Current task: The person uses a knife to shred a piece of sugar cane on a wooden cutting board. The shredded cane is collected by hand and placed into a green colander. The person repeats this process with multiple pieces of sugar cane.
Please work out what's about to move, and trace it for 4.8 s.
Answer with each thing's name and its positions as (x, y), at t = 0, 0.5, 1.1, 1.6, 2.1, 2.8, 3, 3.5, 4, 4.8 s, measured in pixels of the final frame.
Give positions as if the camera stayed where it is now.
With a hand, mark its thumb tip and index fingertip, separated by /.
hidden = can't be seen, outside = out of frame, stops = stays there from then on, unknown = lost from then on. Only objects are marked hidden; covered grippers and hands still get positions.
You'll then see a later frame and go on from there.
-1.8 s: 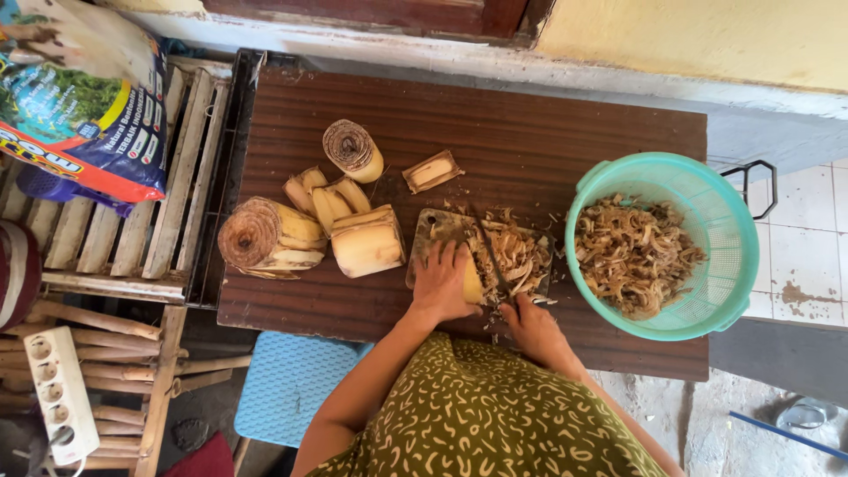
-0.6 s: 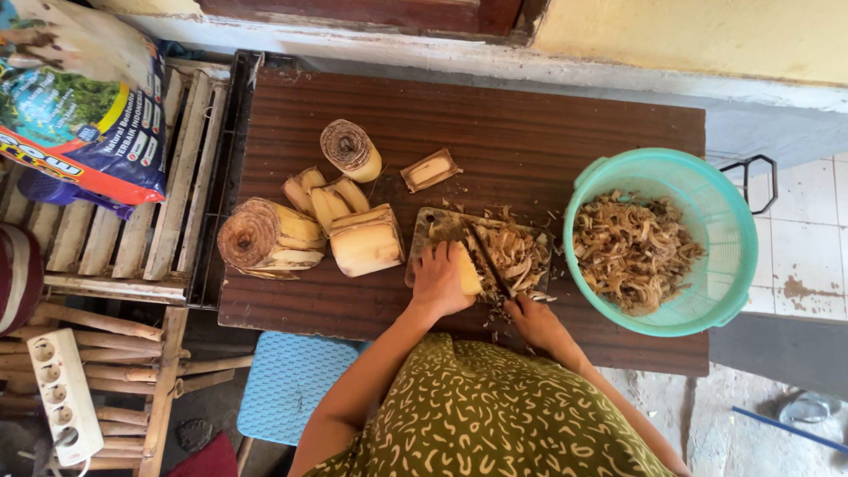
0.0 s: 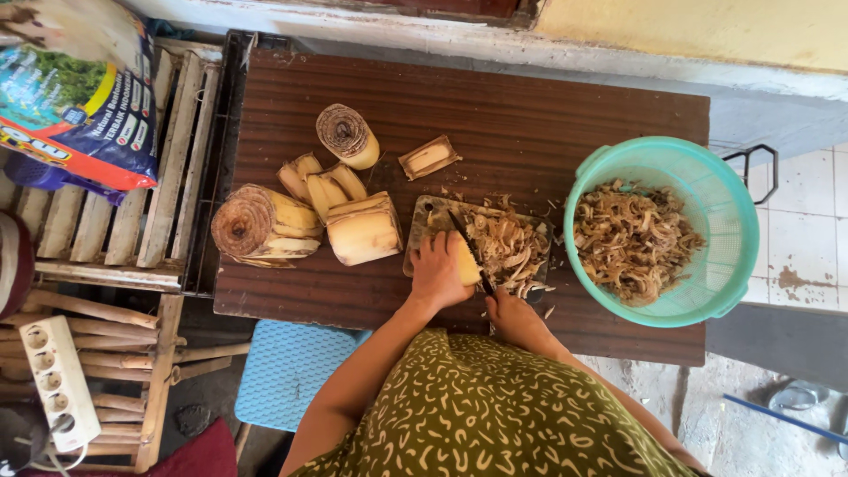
dark-bladed knife: (476, 261) (487, 284) (489, 287) (488, 282) (499, 259) (498, 246) (495, 246) (495, 250) (478, 236) (485, 251)
partly sliced pale cane chunk: (458, 261) (460, 261) (462, 261) (466, 257) (474, 273) (474, 261) (471, 256) stops
left hand: (470, 288)/(453, 233) (472, 287)/(453, 234) (474, 286)/(452, 234) (480, 284)/(456, 231) (481, 274)/(462, 239) (486, 274)/(468, 226) (481, 259)/(474, 222) (473, 281)/(469, 221) (470, 286)/(465, 225) (470, 285)/(467, 233)
right hand: (488, 298)/(498, 300) (495, 307)/(507, 309) (494, 308)/(507, 307) (493, 298)/(504, 295) (520, 306)/(523, 305) (507, 286)/(515, 292) (504, 284)/(512, 289) (509, 286)/(520, 292) (490, 267)/(504, 269) (488, 274)/(501, 270)

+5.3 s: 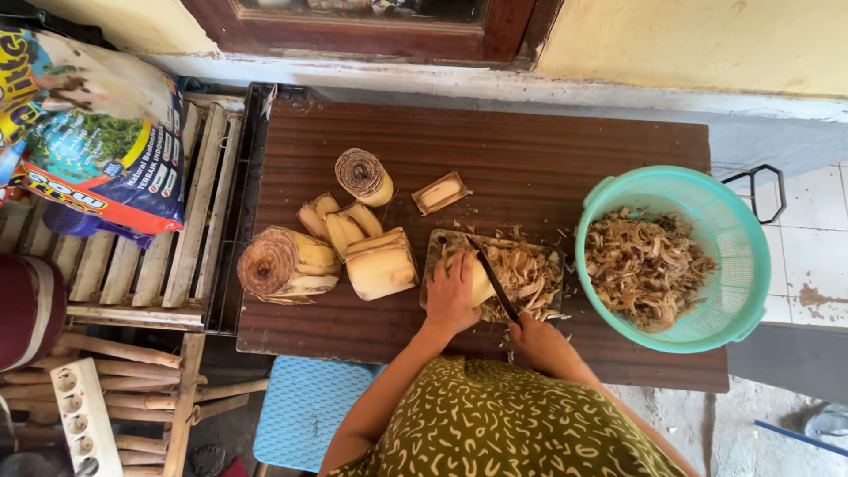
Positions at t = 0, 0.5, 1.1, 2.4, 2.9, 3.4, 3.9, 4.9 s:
dark-bladed knife: (496, 284) (491, 284) (488, 288) (489, 293) (507, 312) (513, 314) (512, 319) (539, 351)
partly sliced pale cane chunk: (469, 280) (466, 278) (466, 276) (465, 274) (458, 266) (457, 254) (443, 256) (443, 260)
left hand: (474, 307)/(467, 254) (476, 306)/(465, 253) (478, 303)/(469, 249) (475, 300)/(464, 247) (472, 295)/(456, 238) (470, 283)/(458, 223) (487, 280)/(483, 227) (500, 300)/(516, 256)
right hand: (514, 324)/(523, 326) (506, 322)/(519, 324) (493, 306)/(508, 307) (497, 320)/(508, 314) (529, 338)/(543, 334) (538, 351)/(545, 339) (536, 352)/(547, 336) (516, 304)/(528, 258)

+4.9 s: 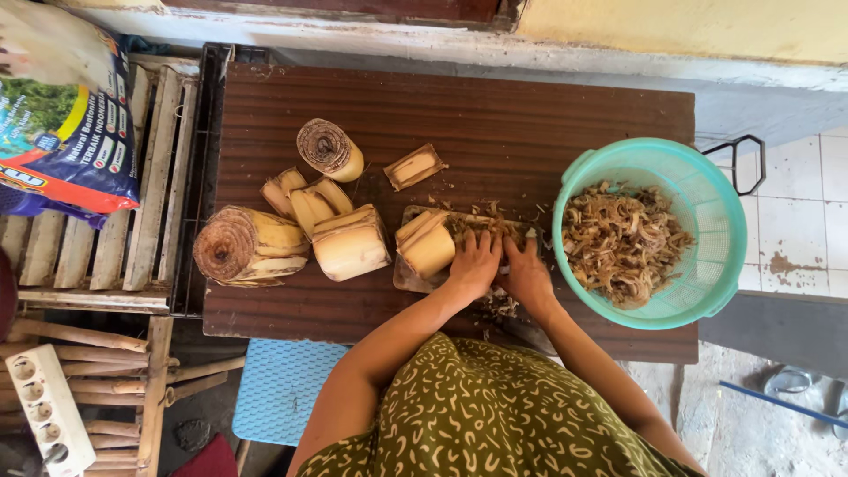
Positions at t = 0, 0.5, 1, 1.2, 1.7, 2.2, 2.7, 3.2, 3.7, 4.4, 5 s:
green plastic colander: (649, 233) (649, 233) (649, 233) (649, 233) (649, 233) (639, 230) (632, 239) (656, 229) stops
bunch of shredded cane: (501, 252) (503, 260) (610, 232) (619, 231) (623, 228) hidden hidden hidden hidden hidden hidden
left hand: (480, 279)/(496, 234) (484, 262)/(493, 229) (600, 242)/(613, 210) (599, 244)/(617, 212) (611, 227)/(625, 194) (556, 274)/(567, 267) (561, 266)/(594, 223) (604, 233)/(604, 210) (600, 279)/(617, 230) (590, 257)/(603, 233) (578, 260)/(606, 217)
right hand: (496, 282)/(509, 235) (506, 263)/(511, 248) (609, 247)/(614, 232) (614, 248)/(620, 233) (619, 239)/(642, 216) (609, 245)/(623, 220) (581, 262)/(588, 237) (615, 254)/(636, 224) (592, 283)/(612, 243) (634, 235)/(649, 220) (613, 273)/(634, 228)

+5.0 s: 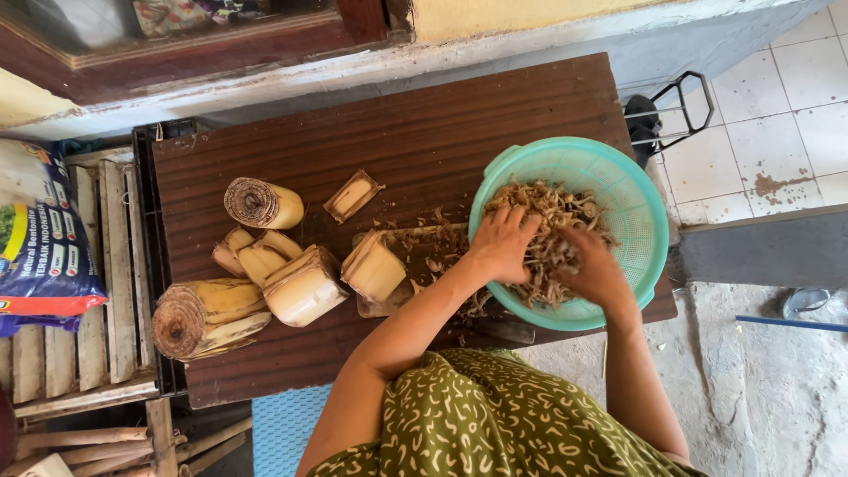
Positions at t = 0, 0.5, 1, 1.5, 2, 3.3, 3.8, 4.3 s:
left hand: (521, 271)/(538, 222) (529, 258)/(542, 210) (506, 252)/(519, 231) (500, 266)/(524, 227) (497, 272)/(509, 244) (526, 260)/(523, 230) (444, 281)/(440, 264) (409, 309)/(410, 284)
right hand: (555, 278)/(565, 228) (566, 266)/(586, 220) (568, 265)/(585, 225) (559, 242)/(566, 222) (547, 242)/(559, 223) (535, 252)/(539, 222) (513, 302)/(504, 274) (455, 312)/(451, 269)

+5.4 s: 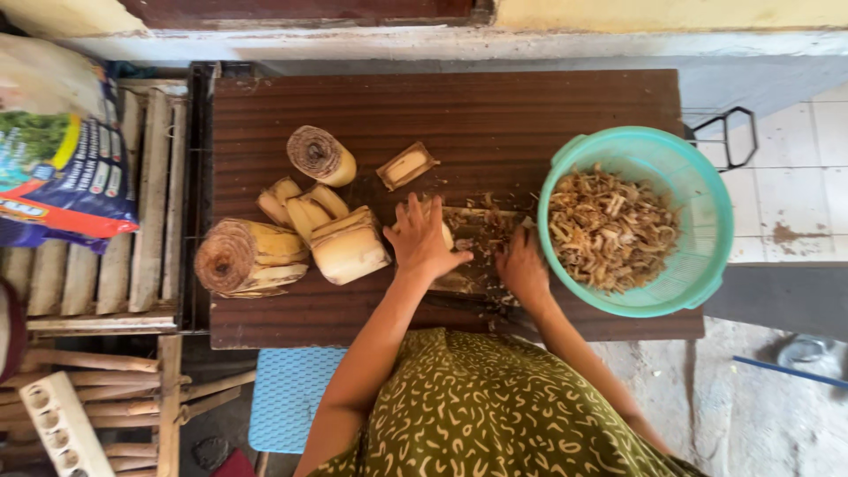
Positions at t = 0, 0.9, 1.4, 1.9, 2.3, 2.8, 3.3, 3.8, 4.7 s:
left hand: (469, 259)/(435, 195) (441, 260)/(444, 201) (441, 261)/(444, 202) (440, 262)/(443, 203) (442, 262)/(443, 204) (442, 262)/(444, 202) (441, 259)/(441, 199) (574, 271)/(572, 228) (563, 228)/(590, 192)
right hand: (498, 254)/(522, 225) (569, 238)/(576, 222) (624, 220)/(632, 193) (631, 233)/(642, 214) (645, 207)/(660, 194) (613, 250)/(631, 231) (577, 268)/(596, 256) (585, 243)/(591, 222) (606, 215)/(638, 186)

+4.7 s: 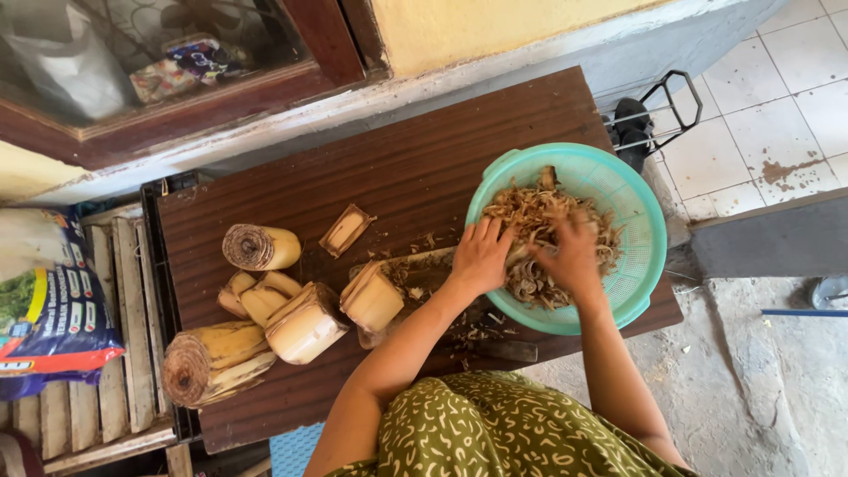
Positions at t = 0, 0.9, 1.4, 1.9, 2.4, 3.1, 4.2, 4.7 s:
dark-bladed knife: (496, 348) (496, 348) (496, 348) (496, 348) (477, 337) (473, 312) (472, 313) (465, 310)
small cane scrap: (547, 176) (527, 192) (521, 248) (432, 276) (425, 291) stops
left hand: (497, 268)/(511, 228) (504, 289)/(508, 250) (514, 254)/(510, 240) (442, 296)/(442, 283) (427, 322)/(427, 310) (429, 313)/(433, 304) (432, 308)/(430, 312) (431, 308)/(429, 312)
right hand: (532, 247)/(552, 212) (532, 200)/(542, 196) (523, 259)/(520, 242) (512, 313)/(515, 278) (486, 360)/(473, 340) (478, 342)/(485, 338) (491, 347)/(503, 347) (484, 352)/(498, 347)

